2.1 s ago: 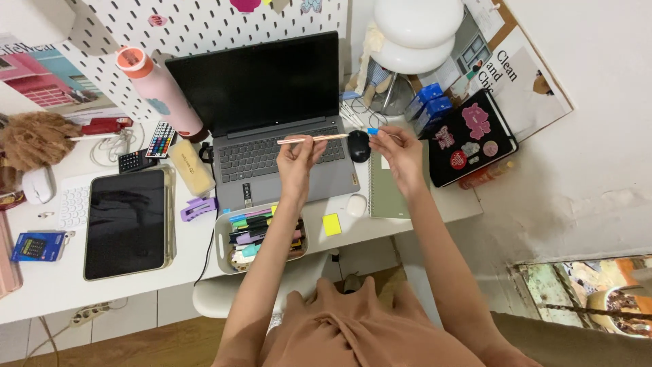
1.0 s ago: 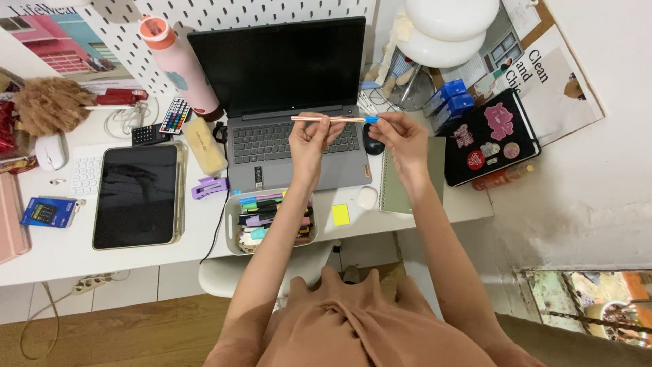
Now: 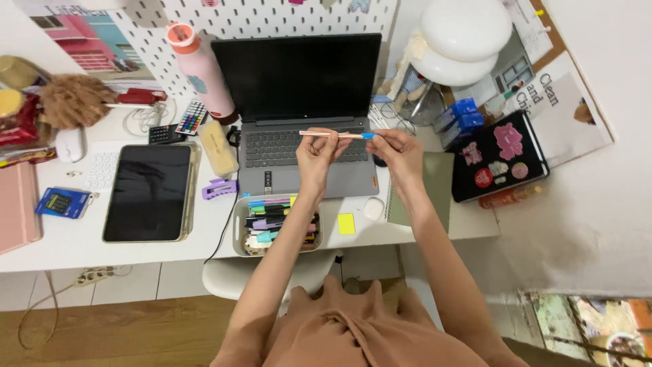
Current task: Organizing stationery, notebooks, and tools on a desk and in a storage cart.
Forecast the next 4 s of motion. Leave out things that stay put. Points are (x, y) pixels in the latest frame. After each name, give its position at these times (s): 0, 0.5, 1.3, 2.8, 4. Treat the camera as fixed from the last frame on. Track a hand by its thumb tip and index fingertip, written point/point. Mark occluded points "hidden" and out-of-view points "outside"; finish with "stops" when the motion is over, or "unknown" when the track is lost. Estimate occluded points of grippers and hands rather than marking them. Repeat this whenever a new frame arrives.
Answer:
slim pale pink pen: (334, 135) (320, 142) (165, 159) outside outside
small blue pen cap: (368, 136) (353, 136) (196, 145) outside outside
left hand: (335, 133)/(335, 133) (298, 144)/(302, 144) (141, 167)/(146, 168) (38, 0)/outside outside
right hand: (377, 137)/(375, 132) (364, 137)/(361, 132) (203, 143)/(202, 135) outside outside

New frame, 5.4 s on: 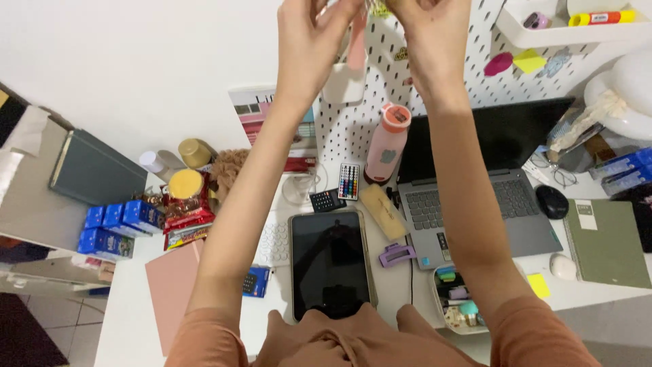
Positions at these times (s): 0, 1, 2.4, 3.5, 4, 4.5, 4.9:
pink hairbrush: (359, 25) (297, 198) outside outside outside outside outside
left hand: (352, 1)/outside (278, 201)/(277, 182) outside outside outside outside outside
right hand: outside (309, 186)/(297, 175) outside outside outside outside outside

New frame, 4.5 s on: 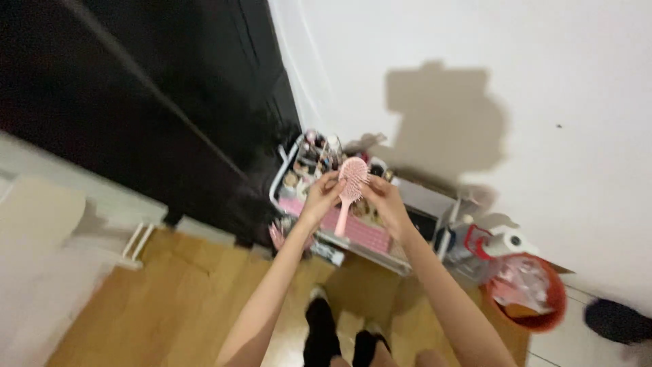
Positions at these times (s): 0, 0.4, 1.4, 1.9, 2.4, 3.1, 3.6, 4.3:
pink hairbrush: (349, 191) (361, 136) (362, 91) (364, 87) (360, 89) (359, 88) hidden hidden
translucent ruler: (365, 144) (365, 144) (365, 144) (365, 144) (365, 144) (365, 144) (377, 106) (373, 114)
left hand: (343, 184)/(345, 177) (354, 145)/(353, 132) (351, 102)/(356, 85) (353, 103)/(363, 85) (356, 109)/(362, 87) (359, 109)/(364, 89) (360, 111)/(365, 97) (356, 122)/(358, 120)
right hand: (361, 186)/(359, 178) (370, 145)/(372, 134) (365, 112)/(371, 101) (369, 113)/(376, 107) (362, 126)/(354, 117) (364, 123)/(365, 113) (384, 103)/(388, 100) (389, 97)/(392, 96)

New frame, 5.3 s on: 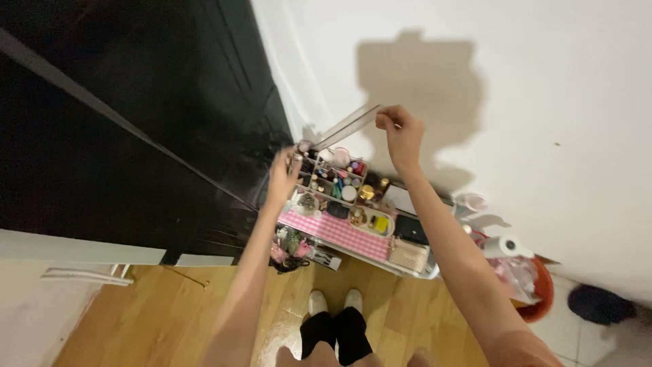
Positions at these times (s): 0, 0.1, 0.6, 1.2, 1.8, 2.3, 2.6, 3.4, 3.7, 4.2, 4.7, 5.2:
translucent ruler: (343, 129) (347, 129) (324, 144) (313, 160) (311, 166) (324, 164) (333, 165) (324, 169) (323, 182) (323, 182) hidden hidden
left hand: (299, 161)/(294, 148) (295, 193)/(289, 182) (286, 225)/(280, 209) (313, 151)/(314, 144) (308, 160)/(305, 156) (299, 190)/(298, 186) (303, 191)/(302, 189) (328, 195)/(326, 184) (343, 205)/(344, 194) (468, 255)/(476, 240) outside outside
right hand: (382, 114)/(380, 113) (371, 118)/(370, 117) (341, 130)/(340, 127) (323, 152)/(319, 149) (326, 176)/(326, 173) (314, 190)/(309, 184) (328, 185)/(319, 176) (334, 198)/(330, 183) (346, 205)/(349, 190) (521, 301)/(518, 280) outside unknown

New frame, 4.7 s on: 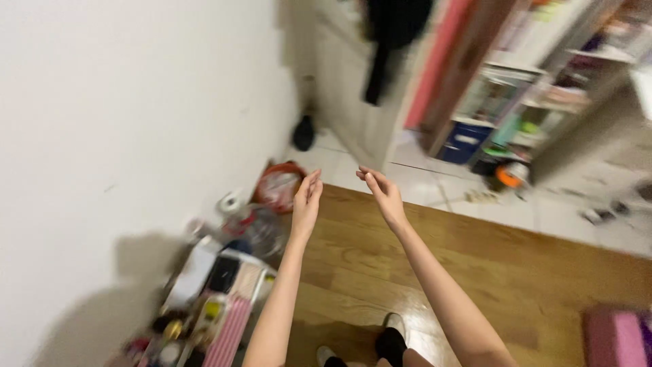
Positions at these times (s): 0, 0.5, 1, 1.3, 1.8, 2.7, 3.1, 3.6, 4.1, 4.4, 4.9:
left hand: (318, 181)/(319, 169) (530, 167)/(530, 155) outside outside outside outside outside outside outside outside outside
right hand: (369, 175)/(361, 167) (619, 181)/(600, 172) outside outside outside outside outside outside outside outside outside

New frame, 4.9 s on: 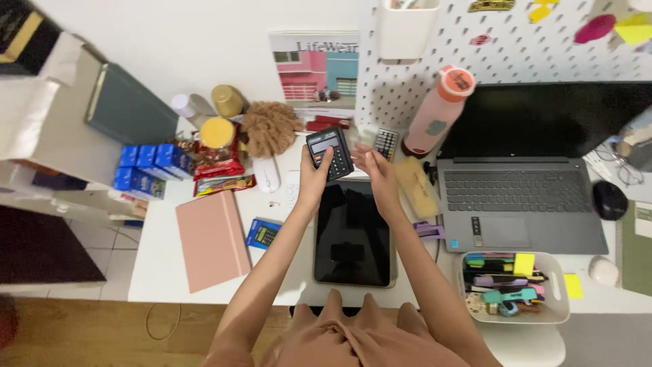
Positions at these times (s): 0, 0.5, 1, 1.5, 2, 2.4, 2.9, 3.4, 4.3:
black pocket calculator with flip cover: (330, 154) (309, 157) (309, 156) (308, 155) (307, 155) (301, 155) (297, 156) (299, 158) (293, 159)
left hand: (331, 148)/(324, 144) (284, 149)/(300, 148) (280, 140)/(299, 142) (288, 160)/(281, 132) (296, 160)/(278, 132) (292, 160)/(271, 133) (289, 162)/(267, 133) (291, 163)/(269, 136) (271, 159)/(282, 151)
right hand: (368, 153)/(356, 145) (325, 163)/(327, 149) (319, 164)/(328, 153) (317, 158)/(324, 135) (306, 160)/(316, 138) (298, 159)/(308, 136) (295, 163)/(305, 138) (297, 165)/(306, 140) (305, 156)/(312, 122)

